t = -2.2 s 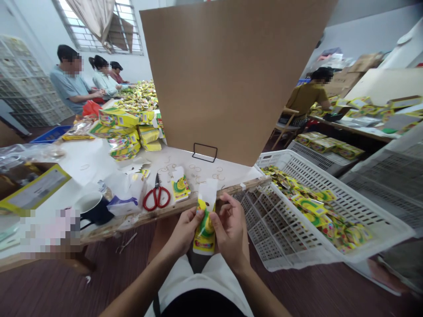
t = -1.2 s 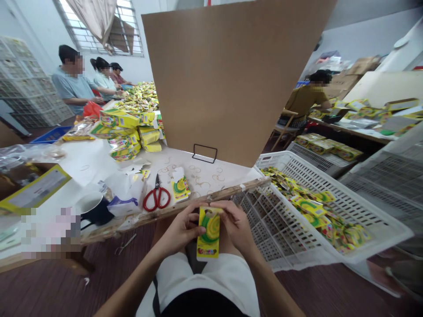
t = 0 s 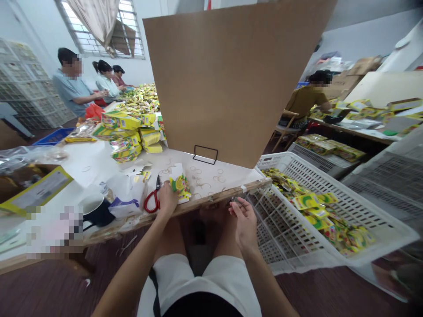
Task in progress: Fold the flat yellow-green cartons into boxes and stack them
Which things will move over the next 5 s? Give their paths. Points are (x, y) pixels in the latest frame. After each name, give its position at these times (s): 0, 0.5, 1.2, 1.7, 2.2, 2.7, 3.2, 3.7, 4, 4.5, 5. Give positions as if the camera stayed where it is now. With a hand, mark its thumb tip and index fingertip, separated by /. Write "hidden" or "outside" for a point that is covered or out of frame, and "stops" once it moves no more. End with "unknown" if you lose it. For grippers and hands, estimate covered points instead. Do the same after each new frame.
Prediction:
yellow-green carton: (178, 184) (209, 223) (211, 219) (207, 229) (210, 231) (212, 235) (312, 187) hidden hidden hidden hidden
yellow-green carton: hidden (180, 189) (180, 189) (180, 189) (180, 189) (180, 189) (178, 189) (201, 216) (202, 232) (208, 220) (210, 227)
left hand: (177, 190)/(171, 182) (210, 218)/(215, 217) (208, 217)/(202, 194) (209, 229)/(204, 213) (209, 228)/(208, 208) (211, 230)/(212, 209) (182, 194)/(173, 185) (200, 221)/(204, 221) (202, 218)/(211, 221) (206, 217)/(201, 202) (208, 229)/(205, 206)
right hand: (233, 203)/(237, 200) (211, 212)/(216, 202) (219, 210)/(222, 198) (214, 218)/(213, 205) unknown

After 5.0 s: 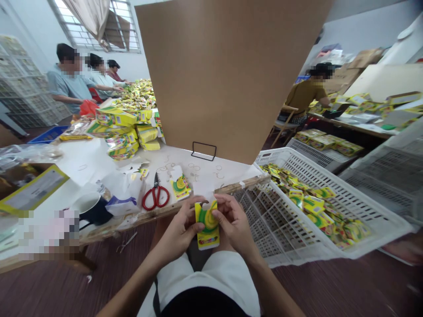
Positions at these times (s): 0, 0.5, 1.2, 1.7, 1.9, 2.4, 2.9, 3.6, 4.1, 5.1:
yellow-green carton: (208, 224) (208, 229) (210, 230) (281, 176) hidden hidden hidden hidden hidden hidden
yellow-green carton: (179, 185) (179, 185) (179, 185) (179, 185) (178, 181) (204, 221) (205, 219) (208, 225) (207, 224) (215, 225)
left hand: (206, 225)/(203, 202) (207, 225)/(204, 200) (208, 224)/(205, 205) (184, 189)/(174, 180) (179, 187)/(174, 180) (207, 216)/(213, 217) (205, 208)/(208, 203) (206, 225)/(204, 205) (207, 222)/(208, 201) (216, 219)/(216, 202)
right hand: (215, 211)/(215, 199) (218, 210)/(212, 201) (210, 216)/(209, 205) (236, 199)/(250, 198) (225, 204)/(234, 199) (209, 211)/(211, 202) (209, 211)/(208, 209) (215, 214)/(213, 204) (221, 208)/(212, 202) (220, 210)/(217, 203)

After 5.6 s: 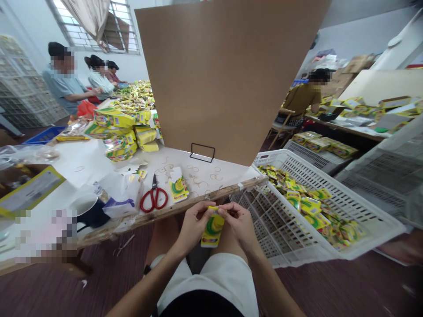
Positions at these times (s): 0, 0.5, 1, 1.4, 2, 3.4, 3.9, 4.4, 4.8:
yellow-green carton: (177, 187) (179, 186) (180, 184) (186, 182) (187, 209) (183, 176) (187, 187) (183, 218) (189, 227)
stack of flat yellow-green cartons: (178, 190) (178, 190) (181, 189) (187, 185) (182, 215) (187, 186) stops
left hand: (211, 208)/(213, 203) (178, 189)/(171, 186) (179, 183)/(176, 182) (187, 183)/(186, 177) (184, 212)/(190, 206) unknown
right hand: (224, 207)/(226, 207) (237, 201)/(242, 199) (214, 205)/(216, 203) (208, 191)/(205, 185) (203, 184)/(205, 188) (195, 186)/(195, 182) (198, 188)/(197, 182) (197, 211)/(194, 207) (199, 213)/(200, 205)

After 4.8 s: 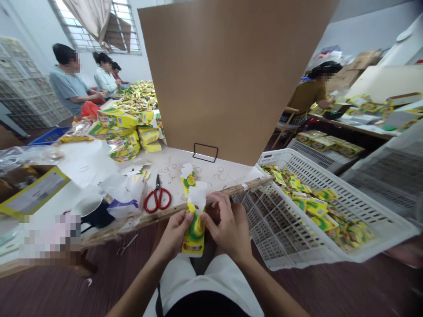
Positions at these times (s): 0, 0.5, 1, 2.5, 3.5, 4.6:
yellow-green carton: (195, 229) (202, 221) (208, 234) hidden hidden hidden
yellow-green carton: (189, 180) (189, 180) (189, 180) (187, 173) (211, 216) (215, 233)
left hand: (196, 214)/(201, 213) (198, 223)/(192, 200) (205, 231)/(204, 208) (187, 185)/(188, 184) (208, 212)/(207, 202) (215, 232)/(210, 202)
right hand: (204, 214)/(205, 206) (210, 215)/(209, 200) (219, 210)/(210, 206) unknown

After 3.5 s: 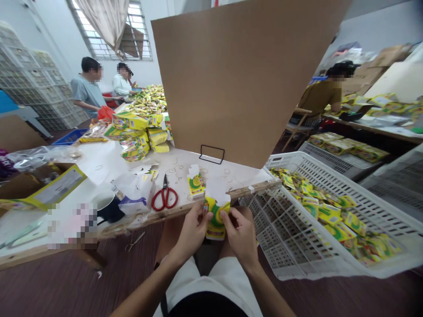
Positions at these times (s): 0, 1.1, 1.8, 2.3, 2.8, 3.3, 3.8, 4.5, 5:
yellow-green carton: (216, 217) (220, 234) (217, 232) (319, 161) hidden hidden hidden hidden hidden
yellow-green carton: (196, 182) (196, 182) (196, 182) (197, 183) (197, 180) (211, 216) (211, 225) (212, 220) (215, 221)
left hand: (214, 213)/(212, 202) (220, 232)/(216, 203) (218, 227)/(214, 205) (204, 196)/(199, 182) (195, 189)/(199, 188) (209, 213)/(209, 200) (212, 217)/(215, 224) (211, 215)/(209, 205) (211, 221)/(203, 195)

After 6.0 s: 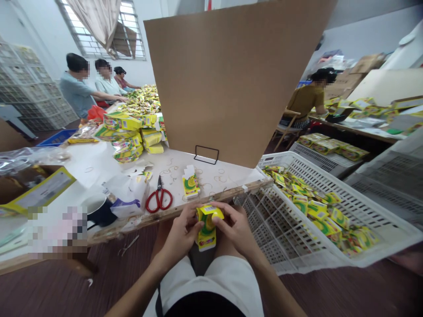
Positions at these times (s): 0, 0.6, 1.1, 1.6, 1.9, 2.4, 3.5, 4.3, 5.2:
yellow-green carton: (207, 225) (213, 231) (348, 212) hidden hidden hidden hidden hidden hidden
yellow-green carton: (190, 182) (190, 182) (189, 181) (215, 211) (215, 218) (213, 223) (205, 225) (209, 225) (212, 232)
left hand: (204, 222)/(203, 208) (213, 223)/(209, 208) (189, 191)/(185, 188) (208, 218)/(209, 221) (209, 226)/(208, 232) (212, 227)/(208, 233) (210, 217)/(215, 211) (206, 222)/(202, 203) (211, 227)/(212, 208)
right hand: (215, 218)/(211, 205) (216, 214)/(213, 206) (256, 203)/(259, 202) (217, 212)/(220, 195) (212, 219)/(217, 198) (212, 220)/(217, 204) (212, 217)/(213, 209) (218, 217)/(218, 202) (213, 222)/(212, 208)

